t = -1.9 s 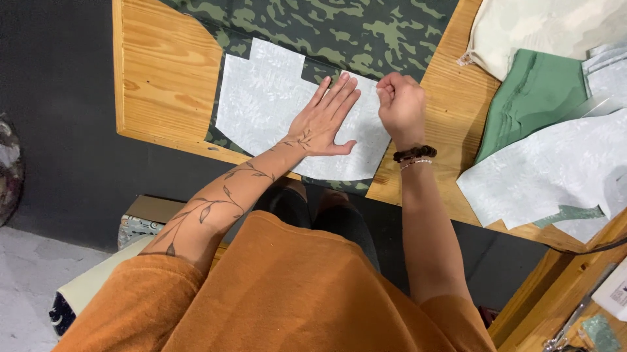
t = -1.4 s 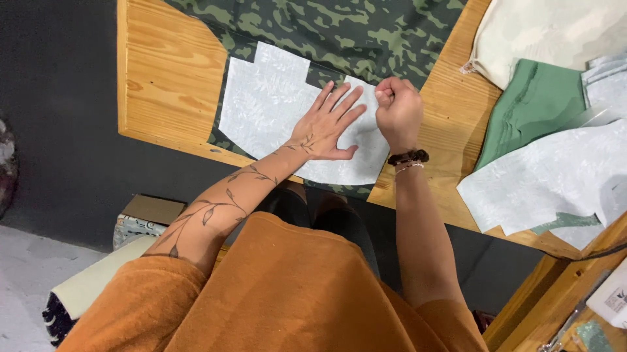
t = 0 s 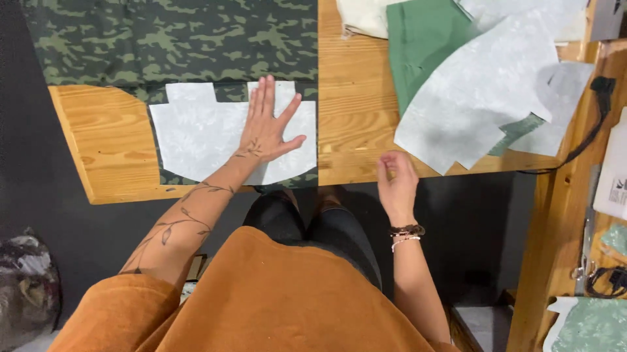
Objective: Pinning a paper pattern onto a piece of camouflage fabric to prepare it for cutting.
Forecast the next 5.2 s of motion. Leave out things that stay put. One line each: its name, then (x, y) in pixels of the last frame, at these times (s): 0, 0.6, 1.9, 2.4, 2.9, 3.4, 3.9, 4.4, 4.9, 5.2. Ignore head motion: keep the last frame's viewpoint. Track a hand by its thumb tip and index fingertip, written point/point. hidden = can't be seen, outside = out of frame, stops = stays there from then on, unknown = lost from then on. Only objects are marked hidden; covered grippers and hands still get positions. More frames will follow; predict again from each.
small clear plastic pin container: hidden hidden hidden outside (471, 181) (332, 127) (342, 119) (339, 65) (349, 71) (349, 71)
left hand: (306, 136)/(300, 94) (307, 133)/(281, 83) unknown
right hand: (380, 161)/(383, 158) (368, 167)/(369, 162) outside outside (361, 125)/(357, 115) (340, 131)/(342, 120) (356, 115)/(358, 108) (358, 110)/(362, 105) (359, 110)/(361, 107) (368, 117)/(367, 114)

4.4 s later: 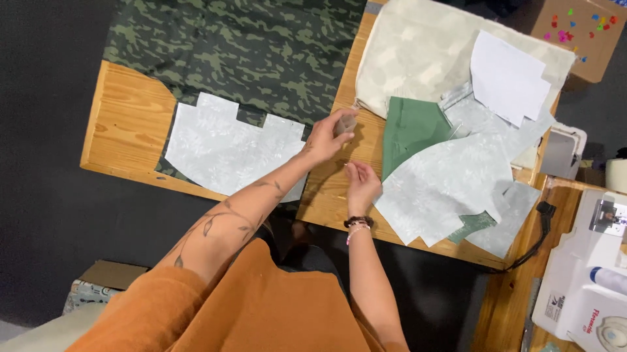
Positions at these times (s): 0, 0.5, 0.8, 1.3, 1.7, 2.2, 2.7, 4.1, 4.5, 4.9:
left hand: (352, 137)/(357, 115) (301, 143)/(306, 122) (296, 164)/(302, 136) (297, 174)/(310, 144) (298, 175)/(311, 145) (291, 175)/(302, 144) (291, 169)/(296, 144) (286, 154)/(277, 148) (286, 157)/(278, 149) (291, 169)/(304, 147)
right hand: (350, 164)/(354, 162) (350, 165)/(353, 163) (356, 173)/(356, 170) (356, 178)/(356, 179) (352, 175)/(351, 175) (310, 146)/(310, 145) (308, 152)/(308, 151) (304, 146)/(304, 148) (302, 143)/(313, 152) (340, 185)/(343, 185)

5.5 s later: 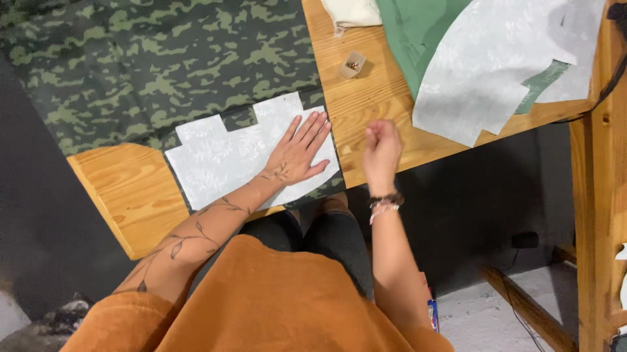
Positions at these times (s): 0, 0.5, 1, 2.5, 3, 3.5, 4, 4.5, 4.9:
left hand: (330, 161)/(331, 124) (328, 169)/(331, 124) (325, 172)/(330, 124) (321, 162)/(323, 136) (326, 176)/(326, 143) (347, 205)/(329, 179) (347, 203)/(326, 184) (347, 202)/(319, 185) (341, 204)/(318, 185)
right hand: (370, 130)/(370, 127) (329, 148)/(330, 147) (329, 150)/(332, 149) (328, 140)/(342, 143) (346, 119)/(350, 110) (365, 136)/(367, 133) (359, 137)/(359, 137) (331, 178)/(329, 174) (334, 175)/(333, 173)

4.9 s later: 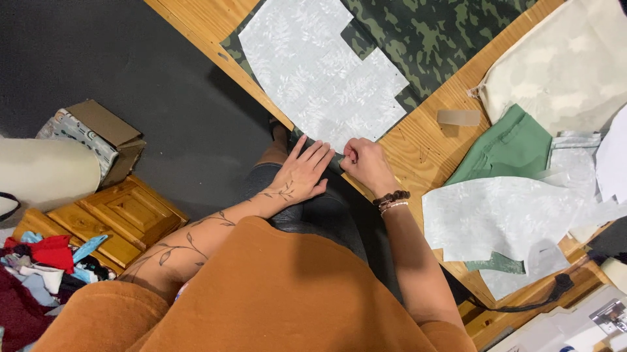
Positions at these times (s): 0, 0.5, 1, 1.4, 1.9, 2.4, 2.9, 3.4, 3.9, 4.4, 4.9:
left hand: (326, 180)/(334, 151) (323, 173)/(331, 149) (322, 170)/(329, 148) (321, 169)/(329, 149) (327, 179)/(338, 150) (293, 146)/(297, 136) (293, 148)/(300, 126) (288, 147)/(297, 126) (285, 147)/(297, 126) (285, 146)/(297, 126) (286, 142)/(294, 130)
right hand: (346, 159)/(348, 157) (347, 159)/(348, 158) (342, 154)/(344, 157) (336, 151)/(344, 149) (402, 133)/(410, 127) (402, 158)/(401, 157) (313, 140)/(315, 140) (309, 142)/(309, 142) (305, 137)/(306, 138) (305, 134)/(306, 136) (303, 132)/(310, 135)

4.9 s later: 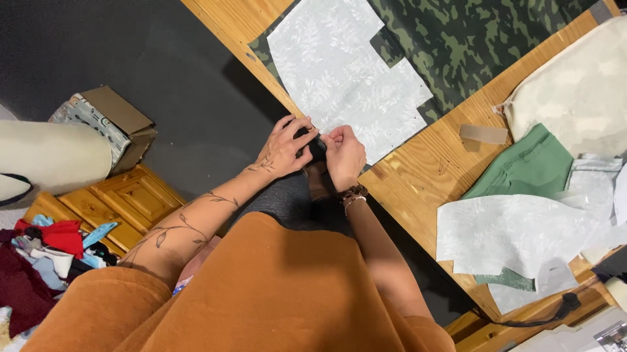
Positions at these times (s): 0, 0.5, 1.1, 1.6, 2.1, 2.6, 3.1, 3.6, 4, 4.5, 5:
left hand: (307, 146)/(316, 134) (316, 150)/(323, 133) (320, 177)/(339, 142) (321, 123)/(330, 106) (363, 123)/(388, 86) (364, 107)/(377, 66) (365, 93)/(375, 58) (364, 99)/(373, 51) (363, 91)/(373, 54) (368, 100)/(387, 57) (355, 87)/(375, 46)
right hand: (324, 137)/(331, 140) (341, 148)/(353, 147) (436, 172)/(439, 177) (439, 176)/(441, 175) (402, 99)/(404, 96) (379, 71)/(384, 69) (384, 76)/(386, 75) (382, 69)/(383, 69) (380, 63)/(382, 62) (428, 126)/(441, 127) (437, 185)/(436, 188)

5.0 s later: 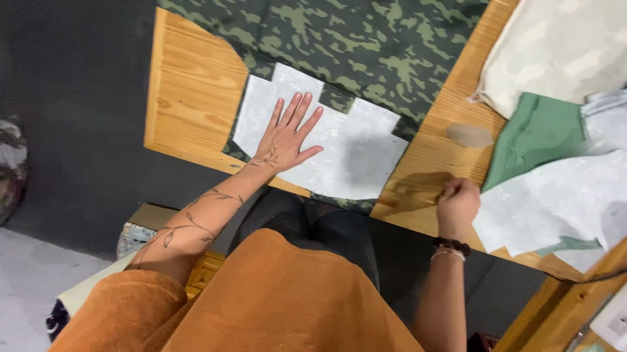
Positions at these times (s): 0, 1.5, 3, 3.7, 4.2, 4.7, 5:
left hand: (325, 147)/(324, 108) (314, 149)/(315, 108) (270, 68)/(275, 75) (272, 90)/(283, 97) (218, 80)/(215, 72) (233, 89)/(227, 57) (210, 74)/(171, 51)
right hand: (451, 184)/(451, 187) (371, 155)/(372, 154) (345, 135)/(347, 137) (348, 139)/(348, 141) (348, 139)/(348, 139) (346, 132)/(346, 131) (348, 138)/(348, 135)

